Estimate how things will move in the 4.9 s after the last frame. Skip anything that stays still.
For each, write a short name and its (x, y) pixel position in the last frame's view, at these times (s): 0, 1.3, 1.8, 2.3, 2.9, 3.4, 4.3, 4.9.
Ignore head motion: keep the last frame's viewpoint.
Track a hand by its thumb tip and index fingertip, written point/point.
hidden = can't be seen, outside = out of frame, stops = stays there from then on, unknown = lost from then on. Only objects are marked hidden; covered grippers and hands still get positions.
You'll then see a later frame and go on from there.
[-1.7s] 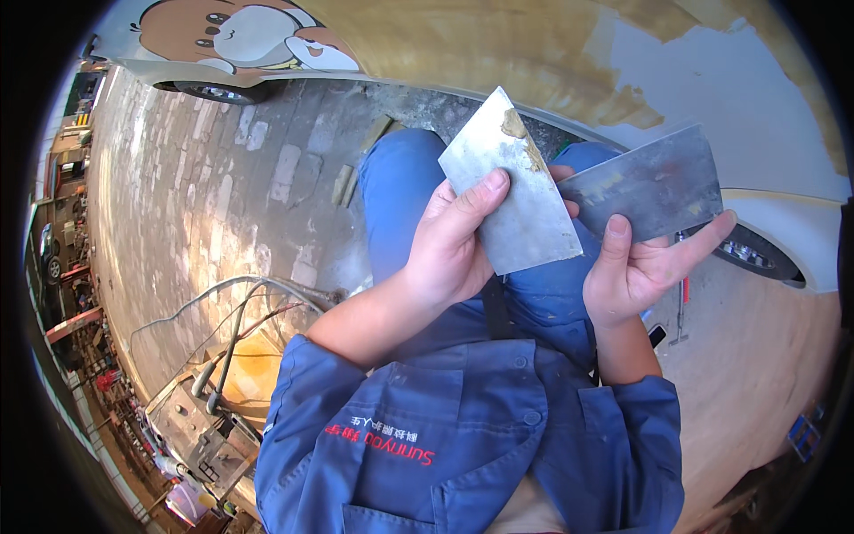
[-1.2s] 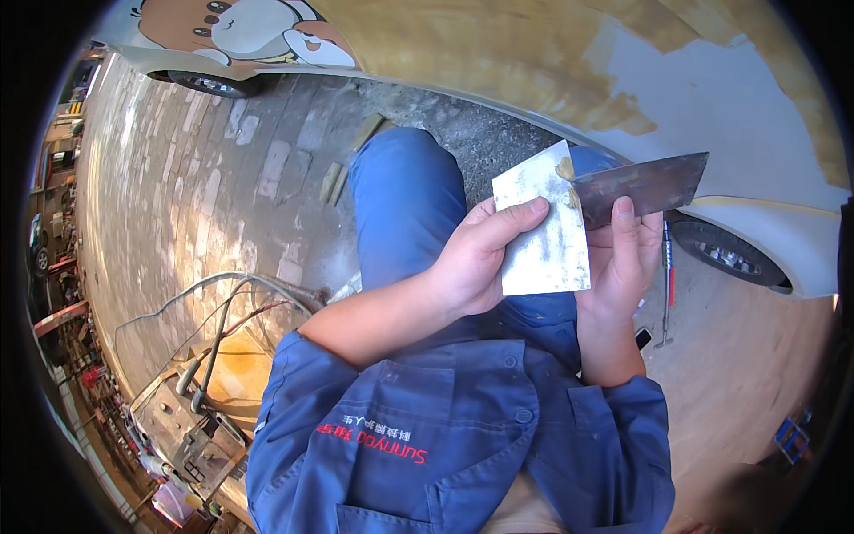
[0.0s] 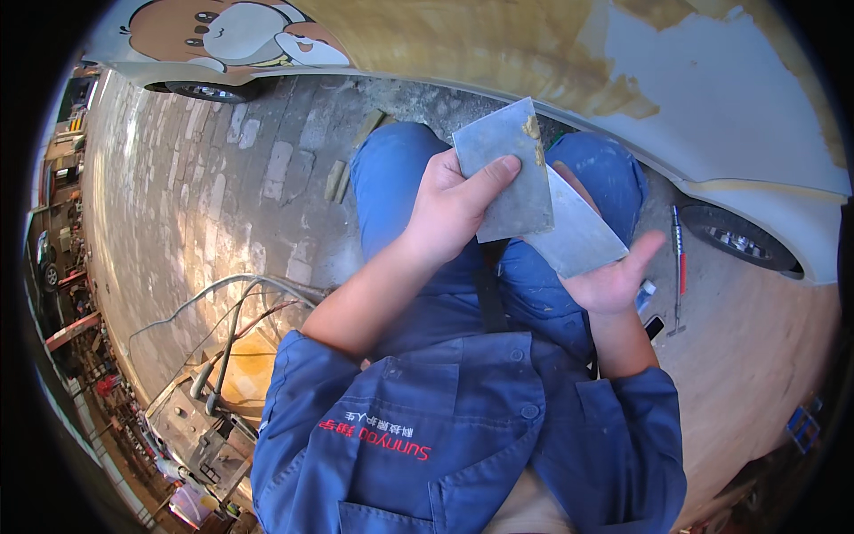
wide metal putty scraper: (507, 171) (528, 190) (493, 196) (530, 269) (559, 326) (564, 316) (549, 294) (516, 215)
narrower metal putty scraper: (574, 227) (588, 246) (580, 234) (593, 237) (670, 204) (630, 228) (665, 196) (639, 250)
left hand: (512, 162)/(527, 158) (506, 181)/(550, 175) (464, 170)/(536, 169) (522, 283)/(554, 258) (536, 320)/(525, 297) (515, 317)/(521, 288) (516, 295)/(513, 280) (496, 211)/(529, 187)
right hand: (655, 234)/(550, 176) (609, 257)/(558, 163) (603, 270)/(570, 167) (620, 280)/(578, 171) (703, 242)/(677, 170) (657, 270)/(656, 217) (656, 214)/(670, 197) (624, 281)/(654, 245)

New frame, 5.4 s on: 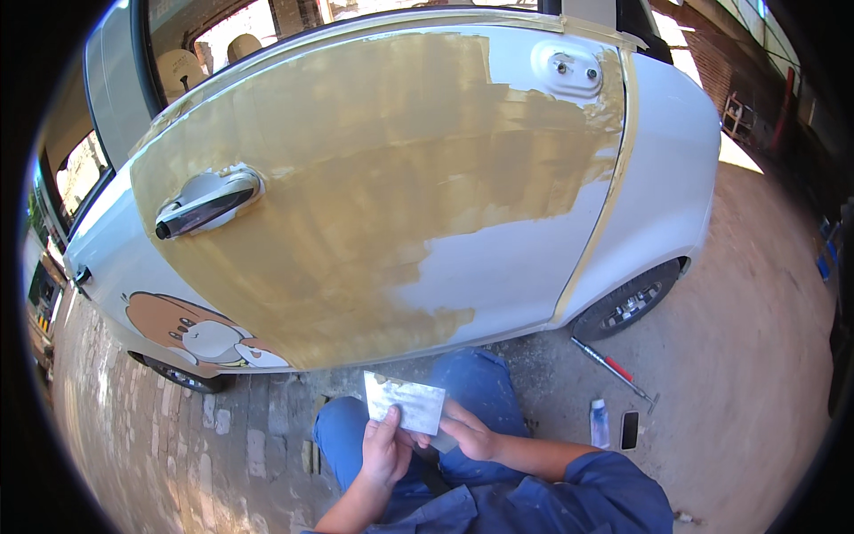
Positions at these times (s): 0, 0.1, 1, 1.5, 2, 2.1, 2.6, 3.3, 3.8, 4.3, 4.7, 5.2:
wide metal putty scraper: (404, 402) (407, 401) (426, 409) (446, 392) (455, 397) (456, 393) (458, 396) (458, 433) (465, 432) (457, 431) (453, 439) (448, 449)
narrower metal putty scraper: (444, 438) (446, 438) (445, 445) (432, 421) (432, 423) (436, 424) (381, 405) (422, 415) (437, 418) (418, 411) (426, 412) (420, 406)
left hand: (389, 408)/(409, 401) (392, 408)/(410, 400) (416, 417)/(428, 420) (408, 416)/(414, 430) (425, 422)/(440, 429) (427, 423)/(442, 428) (374, 405)/(376, 392) (428, 420)/(427, 408) (433, 419)/(431, 408) (430, 413)/(428, 406) (435, 415)/(435, 406) (401, 406)/(412, 394)
right hand: (440, 419)/(414, 409) (444, 418)/(416, 410) (440, 418)/(423, 427) (453, 404)/(437, 401) (466, 412)/(448, 410) (467, 415)/(449, 410) (477, 411)/(455, 391) (452, 448)/(430, 407) (450, 443)/(427, 416) (445, 444)/(426, 424) (438, 443)/(421, 426) (438, 440)/(424, 406)

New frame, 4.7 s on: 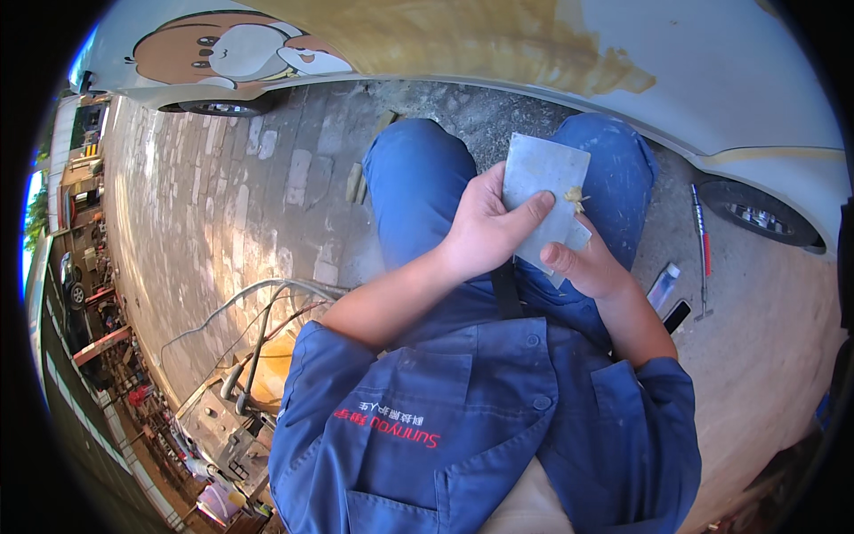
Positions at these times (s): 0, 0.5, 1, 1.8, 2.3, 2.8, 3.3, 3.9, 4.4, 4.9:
wide metal putty scraper: (563, 250) (546, 256) (530, 205) (554, 192) (614, 163) (655, 201) (663, 225) (620, 179) (577, 165) (558, 154)
narrower metal putty scraper: (543, 190) (538, 175) (573, 173) (586, 249) (621, 274) (685, 289) (702, 254) (670, 228) (623, 198) (616, 212)
left hand: (557, 202)/(558, 185) (511, 164)/(532, 151) (534, 207)/(524, 242) (558, 200)/(561, 185) (612, 156)/(622, 156) (659, 195)/(664, 193) (667, 220)/(674, 216) (627, 188)/(631, 164) (581, 180)/(586, 150) (567, 167)/(565, 140)
right hand: (545, 251)/(522, 203) (545, 241)/(537, 174) (572, 196)/(544, 171) (553, 266)/(542, 202) (630, 286)/(615, 259) (672, 313)/(687, 290) (696, 273)/(696, 269) (667, 263)/(675, 219) (613, 237)/(602, 163) (621, 251)/(588, 162)

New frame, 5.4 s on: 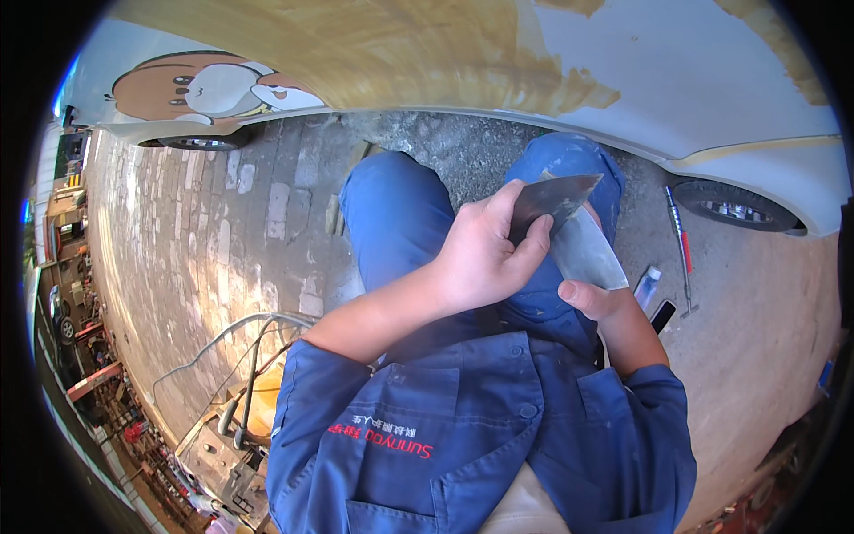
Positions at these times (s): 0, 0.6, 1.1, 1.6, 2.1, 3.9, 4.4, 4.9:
wide metal putty scraper: (550, 203) (566, 227) (506, 179) (566, 195) (571, 199) (537, 256) (565, 260) (565, 258)
narrower metal putty scraper: (588, 251) (592, 255) (596, 235) (519, 211) (455, 162) (504, 187) (541, 210) (502, 207)
left hand: (546, 215)/(537, 199) (546, 234)/(539, 217) (511, 182)/(511, 153) (546, 235)/(533, 263) (437, 169)/(452, 156) (496, 205)/(511, 174) (533, 227)/(533, 207) (520, 228)/(523, 232)
right hand: (564, 290)/(552, 181) (574, 305)/(551, 181) (599, 270)/(570, 164) (579, 218)/(552, 182) (596, 224)/(562, 178) (547, 270)/(530, 218) (580, 301)/(527, 199) (561, 313)/(544, 194)

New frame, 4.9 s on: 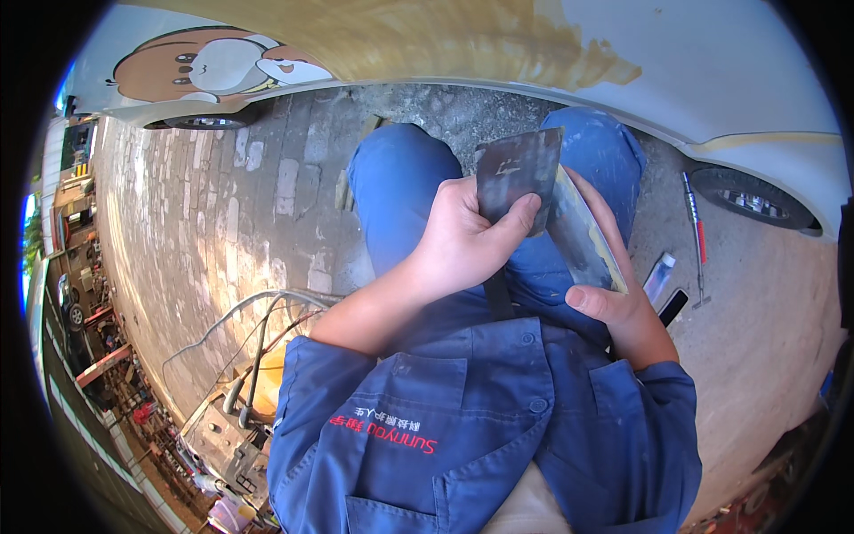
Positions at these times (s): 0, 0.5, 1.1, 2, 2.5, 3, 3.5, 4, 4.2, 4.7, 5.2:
wide metal putty scraper: (584, 235) (581, 256) (578, 263) (581, 250) (580, 248) (568, 247) (585, 252) (556, 249) (588, 277) (570, 245) (580, 268)
narrower metal putty scraper: (518, 179) (510, 191) (524, 204) (571, 241) (558, 235) (603, 278) (527, 203) (578, 288) (574, 237) (512, 179) (533, 225)
left hand: (536, 202)/(540, 207) (532, 209)/(540, 204) (541, 220)/(542, 223) (557, 261)/(561, 256) (561, 249)/(563, 243) (578, 290)/(582, 276) (540, 230)/(535, 229) (573, 287)/(566, 287) (563, 268)/(569, 260) (535, 194)/(541, 181) (546, 244)/(550, 245)
right hand: (579, 294)/(563, 167) (572, 315)/(555, 186) (550, 329)/(558, 190) (570, 334)/(543, 179) (571, 332)/(535, 185) (585, 345)/(526, 206) (592, 322)/(540, 189) (574, 328)/(513, 210) (566, 335)/(518, 241) (584, 307)/(541, 180) (528, 312)/(546, 215)

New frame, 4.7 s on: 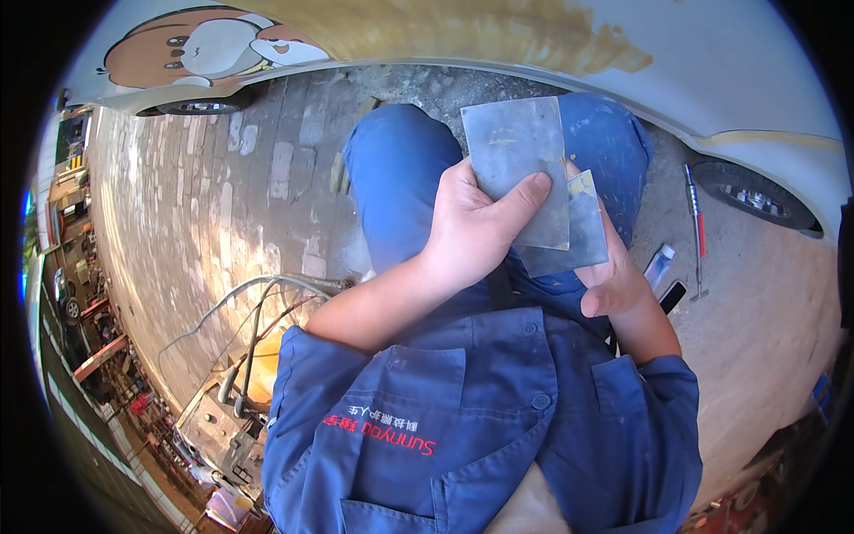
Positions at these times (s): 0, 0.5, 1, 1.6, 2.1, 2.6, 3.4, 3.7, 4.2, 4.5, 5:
wide metal putty scraper: (578, 234) (588, 258) (586, 265) (595, 290) (583, 271) (585, 264) (590, 247) (592, 252) (552, 277) (583, 247) (602, 151)
narrower metal putty scraper: (519, 163) (541, 212) (519, 177) (566, 251) (533, 207) (518, 179) (534, 204) (534, 200) (537, 183) (543, 208) (500, 172)
left hand: (543, 180)/(549, 166) (554, 232)/(557, 234) (546, 204)/(553, 198) (574, 272)/(576, 259) (558, 232)/(562, 225) (548, 213)/(550, 211) (551, 224)/(551, 223) (557, 228)/(554, 226) (523, 177)/(553, 176) (530, 198)/(560, 193) (480, 155)/(519, 146)
right hand: (593, 300)/(548, 165) (532, 302)/(554, 201) (536, 332)/(553, 190) (538, 352)/(530, 220) (539, 340)/(553, 199) (550, 343)/(550, 189) (548, 325)/(564, 171) (555, 326)/(554, 179) (539, 256)/(520, 201) (550, 223)/(526, 163) (645, 116)/(586, 95)

